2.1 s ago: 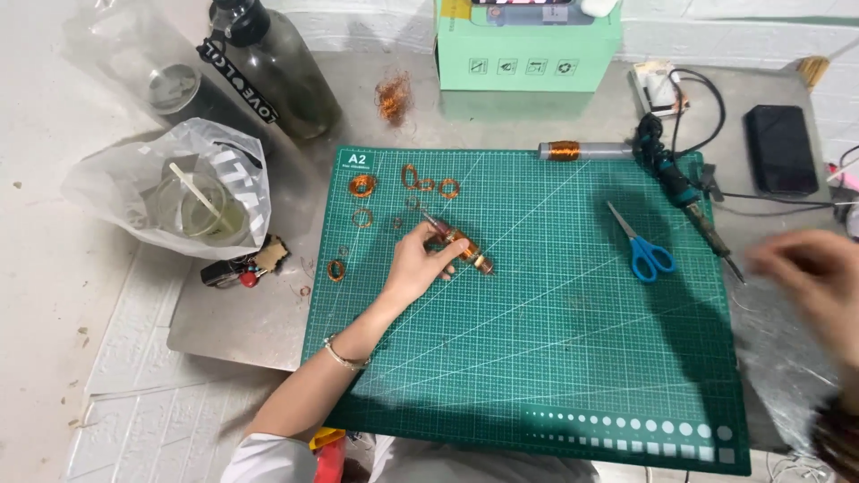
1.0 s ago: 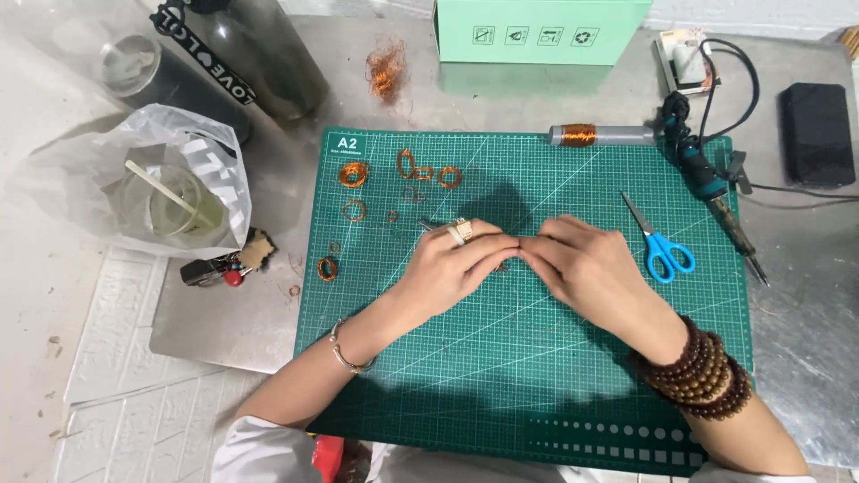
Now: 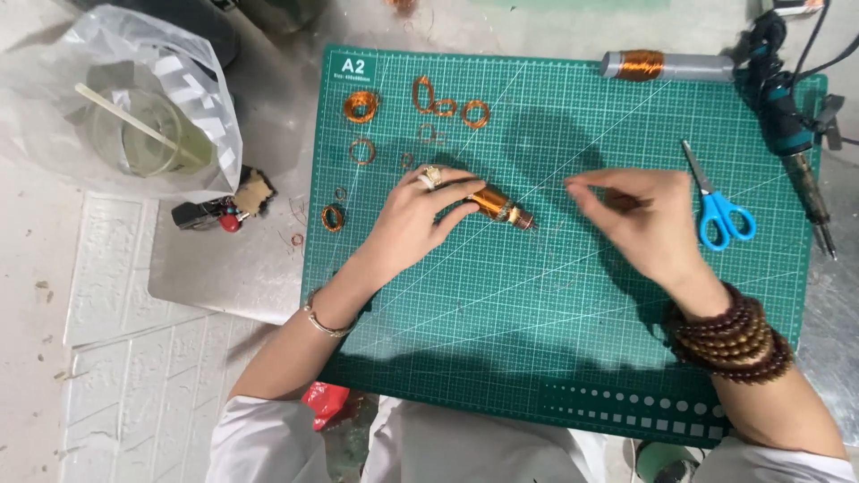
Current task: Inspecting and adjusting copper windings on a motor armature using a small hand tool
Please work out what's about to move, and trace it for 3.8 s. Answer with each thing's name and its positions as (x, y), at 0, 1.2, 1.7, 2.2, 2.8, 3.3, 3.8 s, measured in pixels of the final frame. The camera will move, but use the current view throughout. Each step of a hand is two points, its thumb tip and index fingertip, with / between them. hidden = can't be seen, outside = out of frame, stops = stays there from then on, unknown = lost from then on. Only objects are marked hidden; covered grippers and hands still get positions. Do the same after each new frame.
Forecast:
thin strand of copper wire: (553, 192) (537, 195) (531, 207) (568, 187) (576, 173) (535, 198) (526, 205)
left hand: (475, 209)/(483, 186) (476, 207)/(478, 203) (477, 211)/(475, 213) (480, 214)/(480, 210) (478, 221)/(479, 218) (471, 236)/(475, 240) (469, 238)/(473, 243)
right hand: (578, 190)/(571, 184) (549, 202)/(547, 192) (538, 206)/(539, 206) (587, 183)/(582, 187) (587, 173)/(586, 175) (548, 199)/(545, 200) (534, 206)/(531, 207)

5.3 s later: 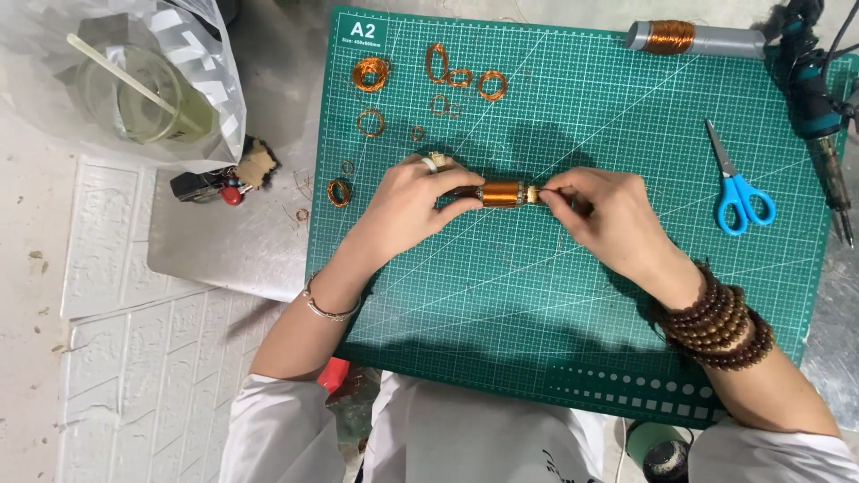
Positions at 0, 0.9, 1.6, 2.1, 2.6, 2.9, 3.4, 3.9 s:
copper-wound motor armature: (501, 193) (500, 194) (502, 193) (477, 204) stops
thin strand of copper wire: (544, 199) (556, 220) (560, 235) hidden hidden hidden hidden hidden
left hand: (480, 204)/(482, 186) (477, 195)/(479, 193) (470, 192)/(471, 193) (427, 191)/(424, 184) (354, 189)/(349, 181) (322, 189)/(310, 183) (194, 202)/(183, 202) (101, 173)/(92, 178)
right hand: (547, 195)/(542, 195) (546, 194)/(539, 190) (558, 193)/(550, 172) (627, 171)/(609, 148) (713, 123)/(708, 88) (824, 69)/(809, 19) (779, 79)/(779, 33) (722, 145)/(728, 112)

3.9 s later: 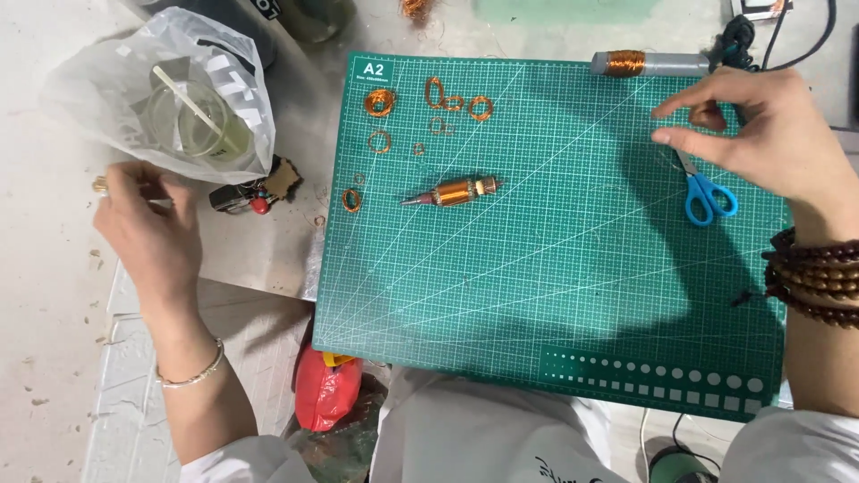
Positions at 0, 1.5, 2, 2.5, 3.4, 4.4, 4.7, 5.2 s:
thin strand of copper wire: hidden hidden hidden hidden hidden (375, 235) (352, 244) hidden
right hand: (659, 141)/(661, 116) (498, 197)/(493, 195) (502, 206)/(501, 209) (505, 209)/(504, 213) (501, 206)/(499, 209) (502, 202)/(501, 208) (501, 203)/(501, 209) (507, 207)/(506, 210)

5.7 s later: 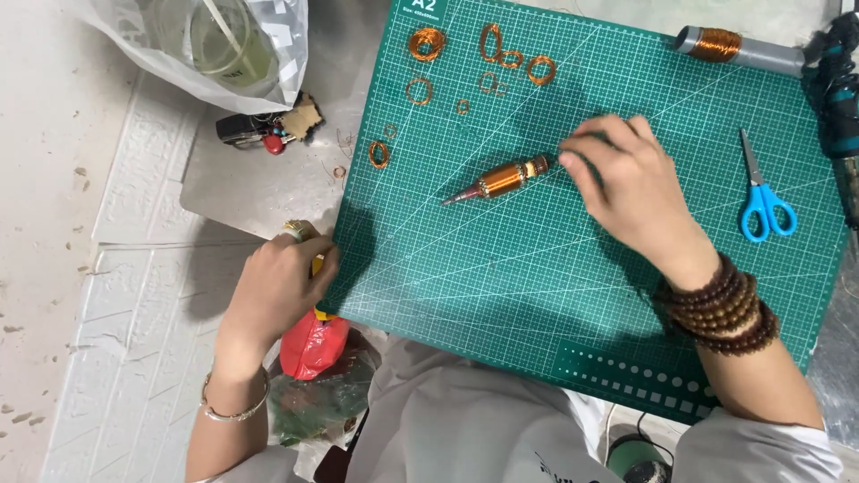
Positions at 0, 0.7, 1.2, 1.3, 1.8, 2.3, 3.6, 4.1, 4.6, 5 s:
thin strand of copper wire: hidden (336, 231) (335, 232) (334, 235) hidden hidden (441, 185) (439, 172) hidden hidden
left hand: (337, 256)/(334, 254) (313, 253)/(307, 258) (300, 251)/(307, 253) (301, 254)/(312, 248) (331, 228)/(308, 261) (440, 208)/(432, 205) (422, 201)/(429, 197) (421, 180)/(424, 176) (278, 226)/(265, 250) (207, 215)/(203, 242)
right hand: (558, 160)/(561, 157) (526, 144)/(514, 144) (504, 144)/(489, 148) (504, 141)/(489, 146) (514, 132)/(498, 138) (503, 147)/(477, 145) (492, 176)/(483, 159) (518, 155)/(508, 159) (537, 144)/(526, 145) (541, 149)/(531, 149)

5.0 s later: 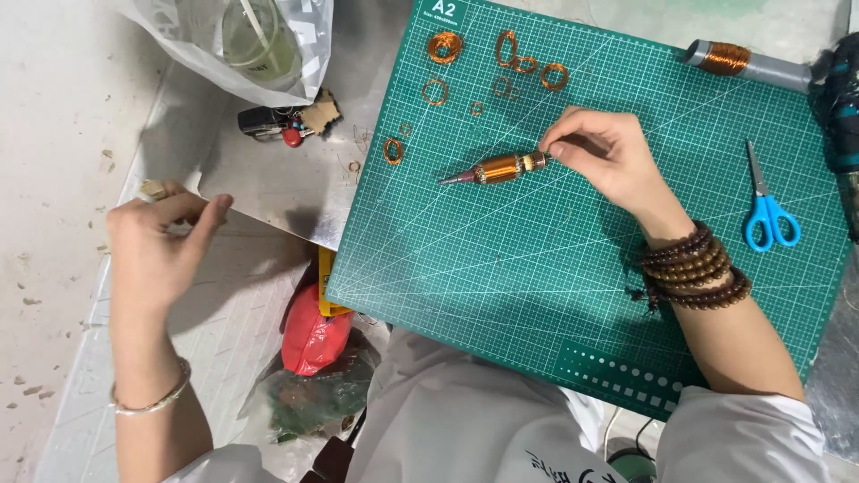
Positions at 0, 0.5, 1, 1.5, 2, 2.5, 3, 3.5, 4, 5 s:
copper-wound motor armature: (499, 168) (499, 169) (497, 169) (502, 170) (502, 170) (502, 170) (507, 169) (507, 176) (533, 145) (550, 158)
left hand: (225, 199)/(219, 224) (178, 248)/(176, 260) (182, 249)/(188, 228) (447, 197)/(434, 193) (440, 173)/(463, 177) (440, 169)/(434, 164) (446, 172)/(435, 172) (447, 170)/(437, 172) (458, 190)/(440, 207) (484, 151)/(464, 164)
right hand: (549, 149)/(540, 148) (532, 172)/(519, 140) (514, 188)/(507, 157) (558, 184)/(558, 168) (550, 195)/(539, 206) (574, 160)/(552, 139) (543, 179)/(532, 160) (543, 180)/(525, 186) (565, 143)/(556, 129) (570, 161)/(591, 182)

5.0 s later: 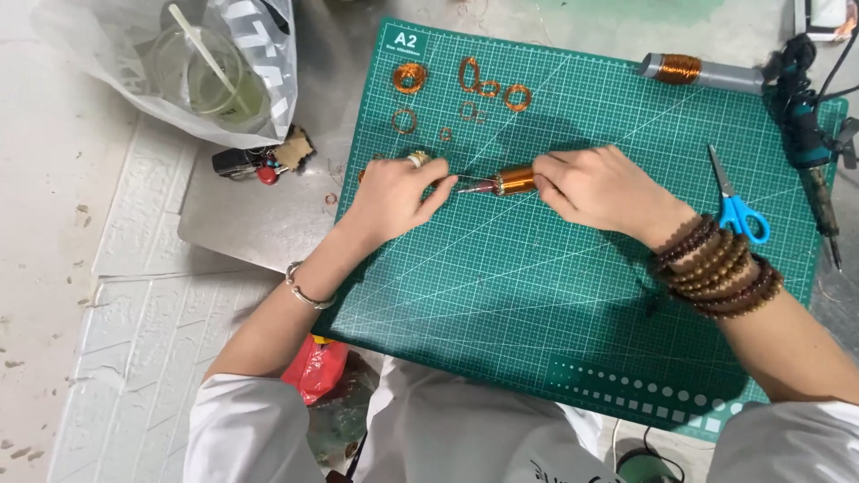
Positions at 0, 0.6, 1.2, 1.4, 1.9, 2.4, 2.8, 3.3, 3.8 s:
thin strand of copper wire: (470, 178) (451, 183) (454, 183) (448, 188) (448, 172) (448, 166) (446, 167) hidden hidden
left hand: (453, 177)/(435, 190) (439, 180)/(416, 200) (443, 177)/(413, 204) (435, 181)/(408, 206) (432, 170)/(407, 200) (430, 162)/(405, 189) (431, 164)/(407, 193) (401, 168)/(404, 194) (341, 184)/(345, 200)
right hand: (536, 180)/(560, 198) (539, 160)/(556, 184) (533, 161)/(550, 182) (534, 159)/(548, 180) (536, 158)/(551, 183) (529, 172)/(554, 181) (527, 165)/(557, 182) (537, 157)/(552, 179) (539, 154)/(549, 174)

